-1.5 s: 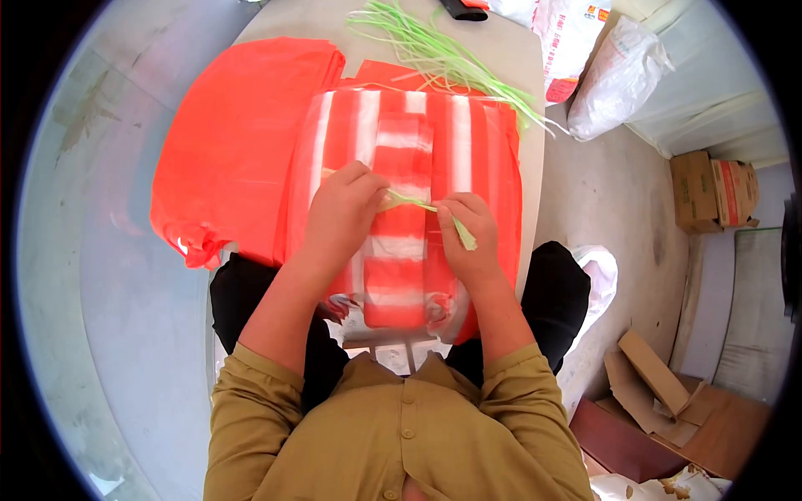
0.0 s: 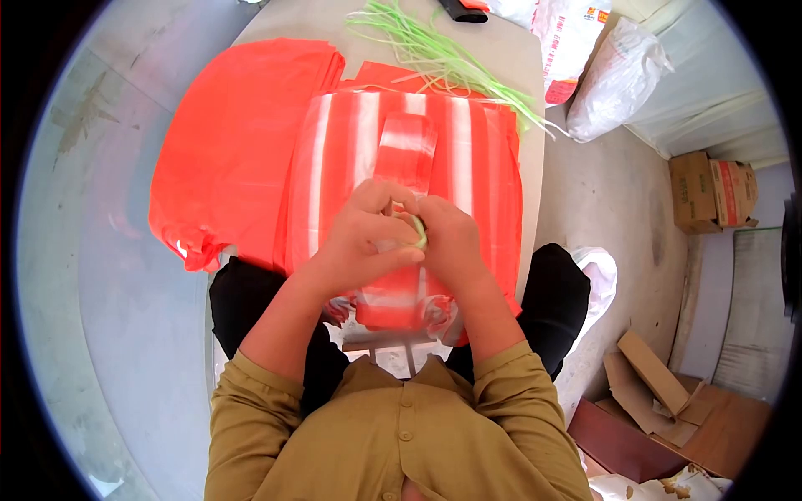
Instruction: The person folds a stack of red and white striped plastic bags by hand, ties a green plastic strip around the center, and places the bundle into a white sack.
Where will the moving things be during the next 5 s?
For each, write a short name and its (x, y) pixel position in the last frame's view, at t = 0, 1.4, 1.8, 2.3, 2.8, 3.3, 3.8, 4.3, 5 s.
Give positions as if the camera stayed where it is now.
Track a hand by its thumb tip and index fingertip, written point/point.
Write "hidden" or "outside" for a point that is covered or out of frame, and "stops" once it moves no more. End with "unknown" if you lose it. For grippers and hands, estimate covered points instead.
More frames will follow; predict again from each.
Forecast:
folded bundle of red and white striped bags: (399, 223) (399, 229) (401, 232) (399, 231) (374, 229) (400, 232) (496, 257) (549, 322) (553, 331)
green plastic strip: (419, 230) (419, 213) (416, 217) (411, 222) (375, 220) (421, 248) (486, 275) (534, 338) (541, 347)
left hand: (415, 247)/(417, 232) (404, 221)/(407, 214) (402, 213)/(404, 208) (384, 198)/(384, 193) (355, 196)/(364, 189) (404, 231)/(405, 207) (480, 274)/(464, 251) (532, 329)/(529, 308) (535, 323)/(531, 315)
right hand: (408, 219)/(417, 219) (424, 217)/(419, 202) (420, 222)/(415, 202) (423, 243)/(420, 239) (424, 242)/(437, 187) (405, 253)/(430, 204) (504, 287)/(502, 254) (594, 281)/(592, 254) (625, 282)/(626, 240)

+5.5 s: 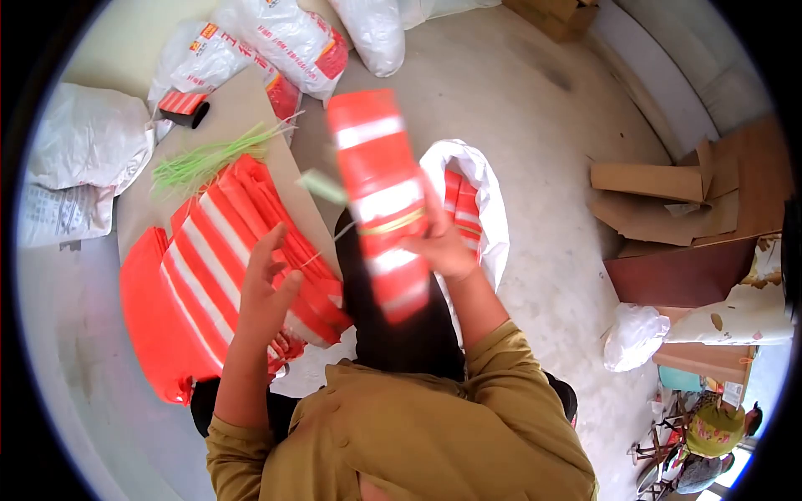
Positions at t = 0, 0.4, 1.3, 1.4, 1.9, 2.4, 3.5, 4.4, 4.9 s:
folded bundle of red and white striped bags: (381, 207) (456, 230) (452, 220) (452, 218) stops
green plastic strip: (388, 224) (455, 234) (452, 216) (452, 217) (450, 218) stops
left hand: (300, 274)/(280, 226) (258, 269)/(241, 244) stops
right hand: (396, 244)/(411, 171) (451, 244)/(466, 223) (442, 253)/(444, 236) (437, 252)/(435, 240) (430, 254)/(430, 241) (427, 251)/(422, 236) (425, 257)/(420, 247) (431, 251)/(430, 235) (425, 251)/(420, 233)

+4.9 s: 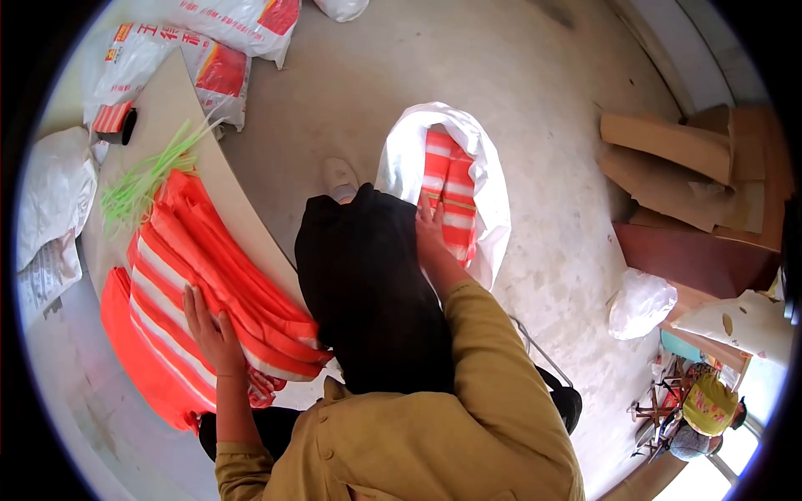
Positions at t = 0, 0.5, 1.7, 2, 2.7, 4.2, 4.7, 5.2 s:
folded bundle of red and white striped bags: (434, 188) (435, 188) (412, 242) stops
stack of red and white striped bags: (186, 298) (186, 298) (186, 298) (186, 298) (186, 298) (183, 346) stops
left hand: (218, 310)/(196, 286) (217, 310)/(196, 287) (217, 316)/(189, 294) (202, 376)/(177, 359) (206, 382)/(182, 368) (227, 425)/(219, 409) (205, 428)/(202, 406) (194, 418)/(191, 395)
right hand: (412, 231)/(404, 210) (410, 222)/(403, 204) (440, 202)/(436, 189) (333, 193)/(326, 170) (218, 332)/(194, 313) (216, 389)/(219, 384) (212, 385)/(213, 380) (209, 386)/(212, 381)

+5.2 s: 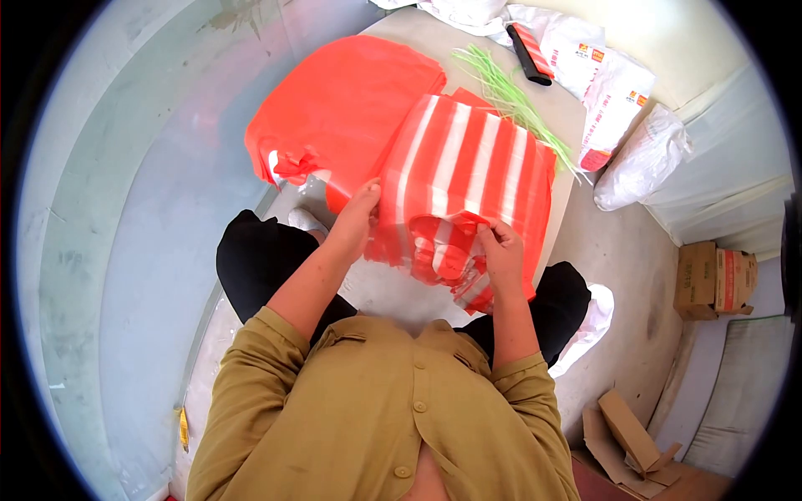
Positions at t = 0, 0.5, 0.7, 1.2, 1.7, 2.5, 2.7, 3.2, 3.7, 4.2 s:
left hand: (376, 185)/(385, 178) (383, 207)/(393, 207) (383, 220)/(390, 219) (373, 249)/(372, 222) (445, 215)/(440, 215) (449, 231)/(465, 208) (448, 238)/(469, 215) (437, 250)/(455, 224) (439, 236)/(454, 225) (444, 227)/(453, 222)
right hand: (480, 224)/(475, 223) (481, 224)/(475, 222) (471, 237)/(468, 236) (456, 267)/(453, 261) (455, 270)/(453, 263) (456, 269)/(455, 260) (457, 267)/(457, 258) (462, 258)/(460, 250) (535, 249)/(531, 241) (534, 247)/(537, 234)

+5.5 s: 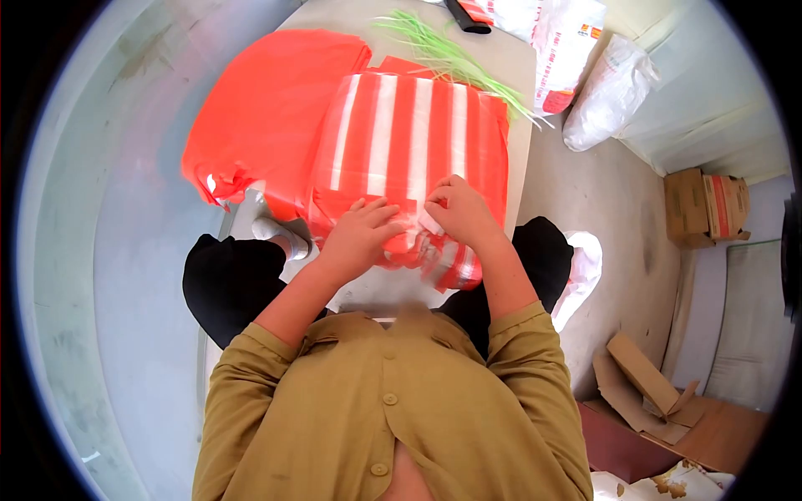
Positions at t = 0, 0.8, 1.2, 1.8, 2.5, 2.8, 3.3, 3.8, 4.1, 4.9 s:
left hand: (381, 242)/(401, 225) (387, 247)/(401, 225) (386, 243)/(403, 227) (389, 219)/(396, 206) (378, 227)/(396, 205) (376, 222)/(393, 201) (358, 211)/(374, 187) (346, 220)/(354, 205) (343, 198)/(335, 201) (334, 170)/(326, 182)
right hand: (429, 202)/(432, 205) (419, 201)/(410, 188) (407, 209)/(400, 196) (412, 224)/(414, 219) (412, 219)/(413, 206) (413, 227)/(407, 205) (420, 212)/(408, 198) (428, 215)/(420, 208) (430, 190)/(436, 193) (441, 152)/(443, 146)

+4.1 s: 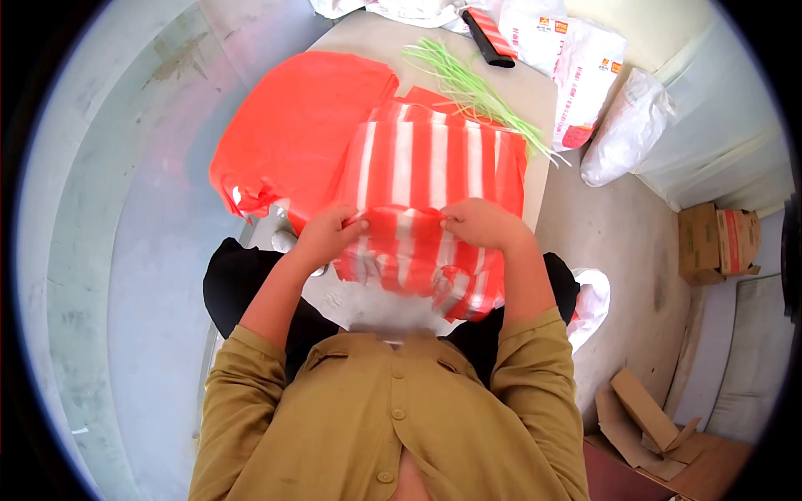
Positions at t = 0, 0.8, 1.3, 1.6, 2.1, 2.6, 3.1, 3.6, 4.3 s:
left hand: (363, 225)/(355, 227) (357, 197)/(348, 208) (352, 196)/(346, 196) (353, 219)/(348, 200) (348, 231)/(358, 208) (340, 221)/(346, 206) (351, 173)/(344, 168) (360, 183)/(352, 164) (375, 214)/(385, 180)
right hand: (445, 225)/(451, 227) (459, 187)/(461, 181) (488, 212)/(493, 203) (488, 213)/(489, 209) (489, 238)/(487, 221) (500, 235)/(496, 228) (492, 192)/(495, 186) (482, 191)/(486, 180) (453, 216)/(446, 188)

